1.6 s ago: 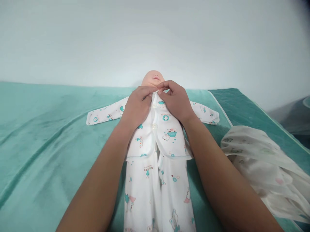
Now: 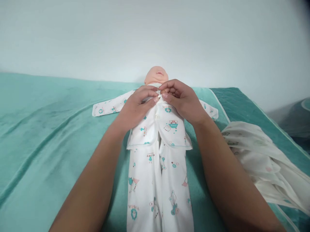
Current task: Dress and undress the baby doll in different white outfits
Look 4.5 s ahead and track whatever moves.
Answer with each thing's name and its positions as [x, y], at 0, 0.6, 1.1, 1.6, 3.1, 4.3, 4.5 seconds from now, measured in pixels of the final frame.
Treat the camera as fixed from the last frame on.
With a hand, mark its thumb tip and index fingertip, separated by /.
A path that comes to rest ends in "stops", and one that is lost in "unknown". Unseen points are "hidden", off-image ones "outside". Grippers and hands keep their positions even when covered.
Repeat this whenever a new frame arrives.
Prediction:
baby doll: [158, 128] [158, 128] [158, 128] [158, 128] [158, 128] [153, 120] [154, 120]
white baby shirt with teal print: [159, 121] [158, 120] [158, 120] [159, 120] [190, 124] [127, 126] [127, 126]
left hand: [159, 99]/[160, 101] [158, 121]/[159, 119] [156, 118]/[159, 118] [160, 119]/[158, 121] [121, 97]/[125, 93] [119, 101]/[122, 99] [117, 100]/[121, 96]
right hand: [162, 93]/[160, 92] [160, 106]/[159, 109] [160, 111]/[158, 107] [163, 112]/[161, 107] [187, 98]/[180, 94] [128, 108]/[129, 108] [127, 105]/[124, 100]

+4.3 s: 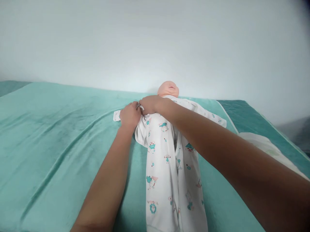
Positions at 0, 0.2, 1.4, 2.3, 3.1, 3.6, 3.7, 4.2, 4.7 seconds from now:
baby doll: [168, 126] [169, 126] [174, 131] [177, 125] [166, 112] [163, 103] [162, 101] [164, 127] [166, 127]
white baby shirt with teal print: [142, 130] [142, 130] [144, 133] [199, 134] [201, 130] [204, 127] [204, 127] [205, 128] [205, 132]
left hand: [137, 108]/[139, 106] [136, 107]/[138, 104] [140, 113]/[141, 104] [154, 107]/[160, 98] [191, 113]/[191, 110] unknown
right hand: [146, 114]/[146, 114] [145, 112]/[141, 107] [147, 109]/[143, 106] [202, 113]/[196, 104] [202, 111]/[199, 104] [206, 111]/[201, 105] [209, 112]/[203, 106] [210, 111]/[209, 102] [214, 108]/[213, 102]

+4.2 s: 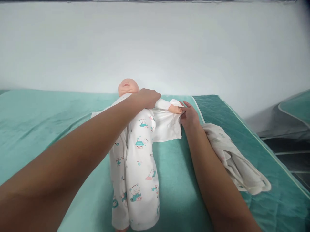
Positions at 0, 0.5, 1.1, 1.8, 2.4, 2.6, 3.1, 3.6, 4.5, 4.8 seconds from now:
white baby pants with teal print: [135, 164] [135, 164] [131, 161] [129, 162] [134, 169] [132, 171] [131, 169] [132, 168] [135, 175] [133, 176]
left hand: [149, 107]/[156, 105] [157, 108]/[162, 102] [133, 110]/[130, 107] [132, 109]/[129, 108] [118, 141]/[114, 134] [117, 131]/[108, 134] [119, 133]/[114, 131] [115, 131]/[109, 137] [122, 156]/[114, 155] [120, 156]/[116, 154]
right hand: [179, 108]/[179, 100] [181, 105]/[180, 100] [142, 111]/[142, 106] [148, 106]/[152, 113] [150, 136]/[154, 134] [151, 127]/[162, 134] [146, 142]/[150, 137] [148, 134]/[155, 139] [146, 160]/[157, 164] [142, 171]/[150, 161]

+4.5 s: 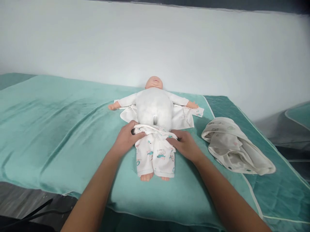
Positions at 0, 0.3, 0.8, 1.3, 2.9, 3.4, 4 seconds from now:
white baby pants with teal print: [155, 150] [155, 148] [156, 148] [157, 150] [159, 163] [160, 157] [166, 160]
left hand: [145, 133]/[138, 132] [145, 131]/[140, 131] [157, 191]/[146, 146] [151, 170]/[148, 147] unknown
right hand: [167, 137]/[176, 142] [165, 144]/[169, 139] [165, 142]/[170, 140] [162, 186]/[170, 169] [179, 140]/[190, 148] unknown

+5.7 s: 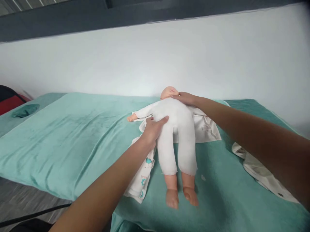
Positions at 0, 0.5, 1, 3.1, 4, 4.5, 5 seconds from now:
baby doll: [174, 121] [120, 109] [112, 113] stops
white baby shirt with teal print: [202, 128] [202, 128] [202, 128] outside hidden hidden hidden
white baby pants with teal print: [143, 173] [143, 173] [143, 173] outside hidden hidden hidden
white baby shirt with faint green print: [266, 177] [266, 177] [266, 177] [266, 177] [266, 177] [266, 164] [271, 149]
white baby pants with faint green print: [242, 152] [242, 152] [242, 152] [242, 152] [242, 152] [268, 141] [250, 131]
right hand: [171, 96]/[174, 96] [127, 89]/[133, 92] [131, 93]/[136, 100] outside unknown

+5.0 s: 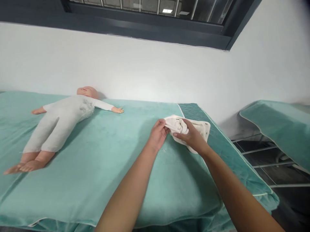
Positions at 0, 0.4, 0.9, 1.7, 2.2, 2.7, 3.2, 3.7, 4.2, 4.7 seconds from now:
white baby shirt with faint green print: [190, 135] [142, 137] [142, 136] [143, 135] [134, 134] [134, 125] [136, 121] [139, 149] [137, 148] [140, 134]
white baby pants with faint green print: [178, 124] [195, 118] [199, 129] [206, 146] [213, 153] stops
left hand: [167, 121]/[166, 124] [124, 117]/[128, 118] [123, 122]/[125, 123] [129, 124]/[129, 125] [123, 98]/[135, 97] unknown
right hand: [174, 133]/[178, 121] [199, 119]/[189, 113] unknown

